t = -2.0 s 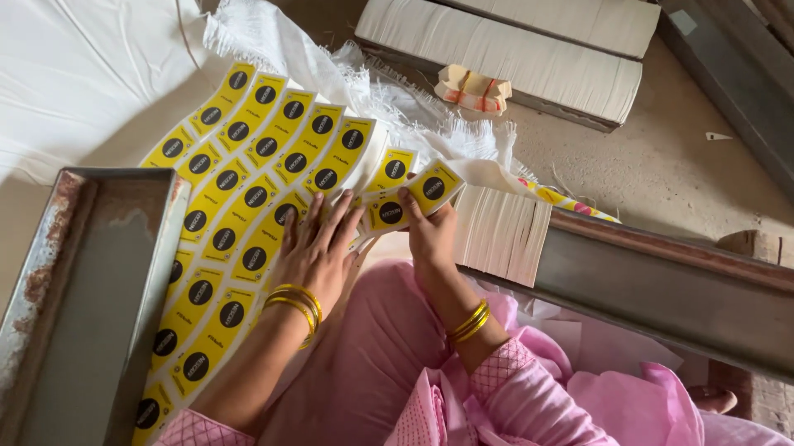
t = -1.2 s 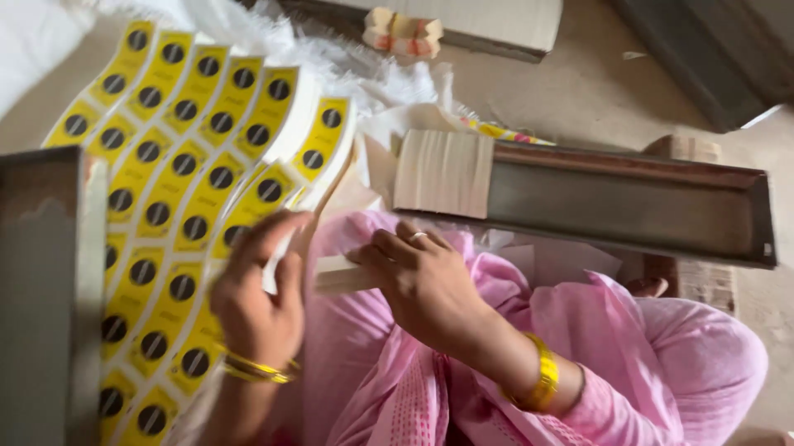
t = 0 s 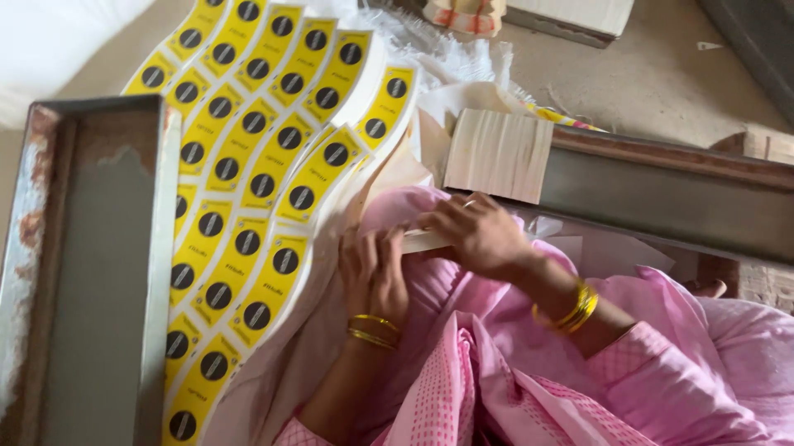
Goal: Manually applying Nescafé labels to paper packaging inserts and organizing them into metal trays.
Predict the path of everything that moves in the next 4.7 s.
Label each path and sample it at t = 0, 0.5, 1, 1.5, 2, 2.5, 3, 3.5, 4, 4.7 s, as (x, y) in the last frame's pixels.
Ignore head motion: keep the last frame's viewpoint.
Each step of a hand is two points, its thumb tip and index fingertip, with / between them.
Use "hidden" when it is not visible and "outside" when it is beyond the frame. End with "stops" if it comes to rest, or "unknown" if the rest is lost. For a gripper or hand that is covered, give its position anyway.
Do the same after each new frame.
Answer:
stack of yellow Nescafé paper blanks: (419, 242) (443, 238) (612, 156) (569, 177) (576, 178) (580, 178) (579, 180) (568, 182) (571, 188) hidden
stack of yellow Nescafé paper blanks: (319, 176) (319, 176) (319, 176) (319, 176) (319, 176) (319, 176) (319, 176) (319, 176) (319, 176) (349, 182)
left hand: (393, 257)/(398, 219) (383, 255)/(395, 226) (562, 139)/(600, 112) (548, 194)/(555, 157) (550, 220)/(565, 167) (568, 194)/(568, 141) (563, 228)/(585, 167) (571, 200)/(571, 146) (427, 160)/(423, 138) (354, 201)/(343, 162)
right hand: (441, 251)/(432, 215) (485, 220)/(459, 191) (599, 179)/(604, 167) (565, 181)/(562, 182) (582, 163)/(579, 158) (573, 171)/(575, 155) (578, 177)/(577, 156) (561, 184)/(567, 158) (575, 164)/(582, 143) (383, 188)/(388, 167)

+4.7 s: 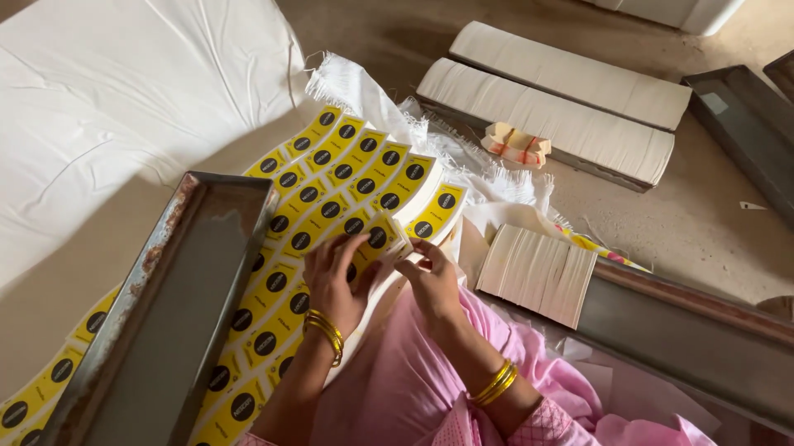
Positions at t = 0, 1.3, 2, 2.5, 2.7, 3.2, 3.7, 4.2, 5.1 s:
stack of yellow Nescafé paper blanks: (370, 250) (363, 261) (393, 262) (459, 306) (449, 331) (430, 318) (417, 322) (417, 335) (473, 332)
left hand: (369, 267)/(365, 234) (323, 296)/(314, 250) (321, 288)/(312, 250) (355, 313)/(338, 270) (422, 347)/(411, 288) (418, 332)/(414, 282) (354, 329)/(374, 290) (407, 337)/(391, 278) (440, 330)/(461, 297)
right hand: (399, 260)/(407, 243) (352, 268)/(360, 246) (386, 251)/(392, 239) (454, 306)/(462, 284) (436, 350)/(441, 303) (438, 345)/(446, 295) (429, 346)/(447, 296) (440, 349)/(439, 307) (480, 355)/(485, 306)

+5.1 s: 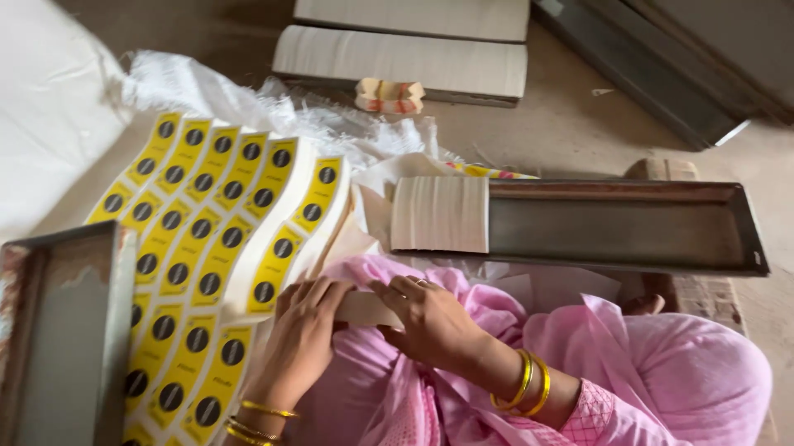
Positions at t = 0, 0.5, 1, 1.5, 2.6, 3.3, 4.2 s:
stack of yellow Nescafé paper blanks: (366, 310) (510, 206) (497, 212) (496, 216) (509, 225) hidden hidden
stack of yellow Nescafé paper blanks: (273, 177) (273, 177) (273, 177) (273, 177) (273, 177) (297, 167) (297, 162)
left hand: (341, 316)/(352, 277) (485, 195)/(496, 166) (498, 258)/(487, 205) (501, 259)/(495, 207) (334, 210)/(335, 188) (332, 175)/(320, 150) (318, 190)/(289, 151)
right hand: (384, 327)/(376, 279) (506, 229)/(523, 223) (501, 199)/(506, 184) (503, 203)/(500, 193) (375, 185)/(365, 183) (330, 171)/(329, 182) (367, 148)/(378, 134)

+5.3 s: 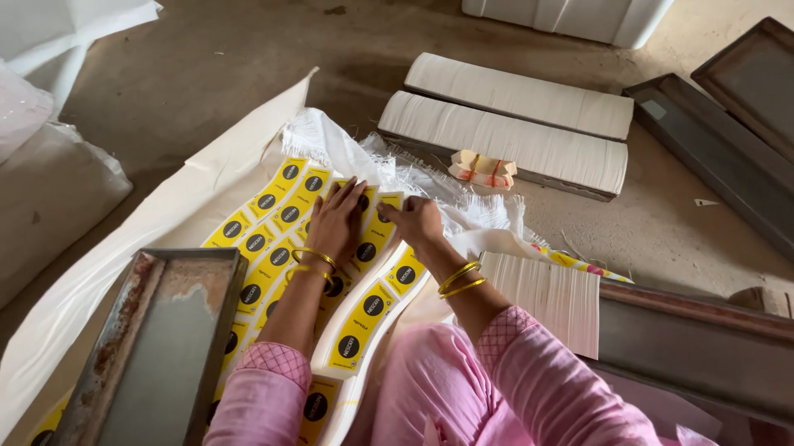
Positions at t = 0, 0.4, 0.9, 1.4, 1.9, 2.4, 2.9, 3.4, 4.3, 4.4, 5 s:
stack of yellow Nescafé paper blanks: (376, 230) (368, 233) (374, 212) (435, 310) (420, 337) (440, 335) (644, 300) (619, 288) (628, 296) stops
left hand: (360, 207)/(362, 182) (356, 224)/(368, 180) (331, 213)/(325, 189) (344, 262)/(333, 232) (381, 362)/(381, 319) (415, 345)/(419, 310) (582, 274)/(584, 242) (612, 343)/(608, 286) (622, 349)/(626, 287) (624, 350)/(629, 284) (619, 346)/(620, 281)
right hand: (380, 207)/(396, 220) (362, 213)/(392, 221) (374, 209)/(384, 213) (452, 320)/(448, 299) (454, 346)/(441, 315) (467, 342)/(458, 319) (631, 292)/(638, 296) (620, 270)/(612, 274) (624, 275)/(615, 271) (623, 277)/(615, 272) (616, 276)/(612, 270)

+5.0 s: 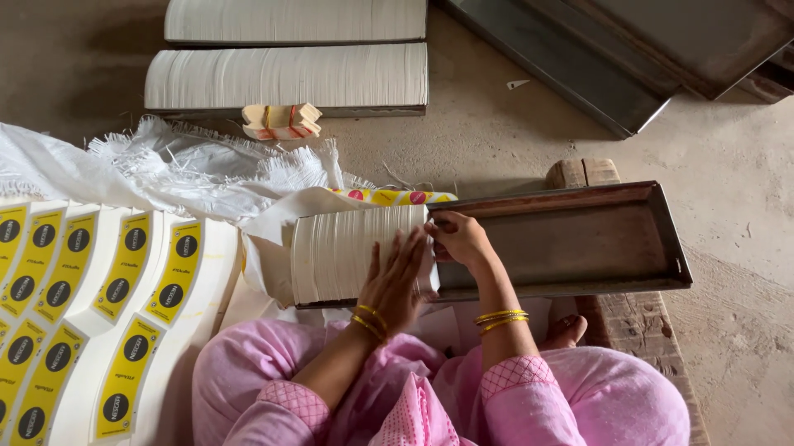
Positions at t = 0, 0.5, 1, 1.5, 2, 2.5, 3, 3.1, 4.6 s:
stack of yellow Nescafé paper blanks: (427, 250) (423, 249) (416, 248) (409, 263) hidden hidden hidden hidden hidden
stack of yellow Nescafé paper blanks: (127, 264) (127, 264) (127, 264) (127, 264) (134, 247) (160, 247) (149, 266) (135, 271) (218, 410)
left hand: (437, 297)/(419, 235) (439, 303)/(422, 235) (398, 278)/(389, 229) (172, 247)/(138, 227) (160, 246)/(135, 228) (148, 242)/(154, 238) (109, 251)/(97, 213) (111, 249)/(107, 214) outside/(183, 407)
right hand: (428, 224)/(429, 217) (428, 231)/(426, 215) (433, 220)/(429, 221) (334, 272)/(328, 258) (198, 206)/(193, 205) (161, 212)/(167, 230) (152, 235)/(183, 235) (138, 246)/(150, 238) (271, 395)/(255, 372)

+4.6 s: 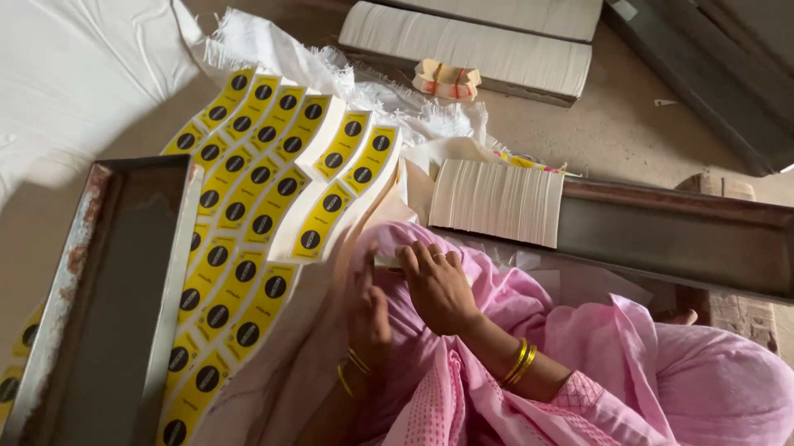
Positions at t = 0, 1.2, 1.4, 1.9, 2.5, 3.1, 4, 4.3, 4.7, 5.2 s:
stack of yellow Nescafé paper blanks: (388, 261) (578, 213) (573, 206) (574, 208) (574, 201) (572, 204) (576, 195) hidden hidden hidden
stack of yellow Nescafé paper blanks: (372, 159) (372, 159) (372, 159) (372, 159) (372, 159) (372, 159) (372, 159) (390, 156) (386, 165) (385, 169)
left hand: (355, 287)/(355, 255) (560, 216)/(561, 205) (569, 249)/(569, 206) (571, 250)/(576, 201) (572, 248)/(573, 200) (568, 243)/(571, 198) (398, 164)/(385, 136) (384, 157)/(375, 139) (357, 152)/(366, 125) (361, 156)/(370, 132)
right hand: (412, 275)/(403, 253) (578, 201)/(582, 201) (572, 196)/(573, 197) (575, 203)/(569, 204) (576, 219)/(575, 210) (567, 217)/(567, 216) (540, 206)/(540, 202) (428, 139)/(414, 146) (383, 142)/(386, 152) (388, 146)/(396, 160)

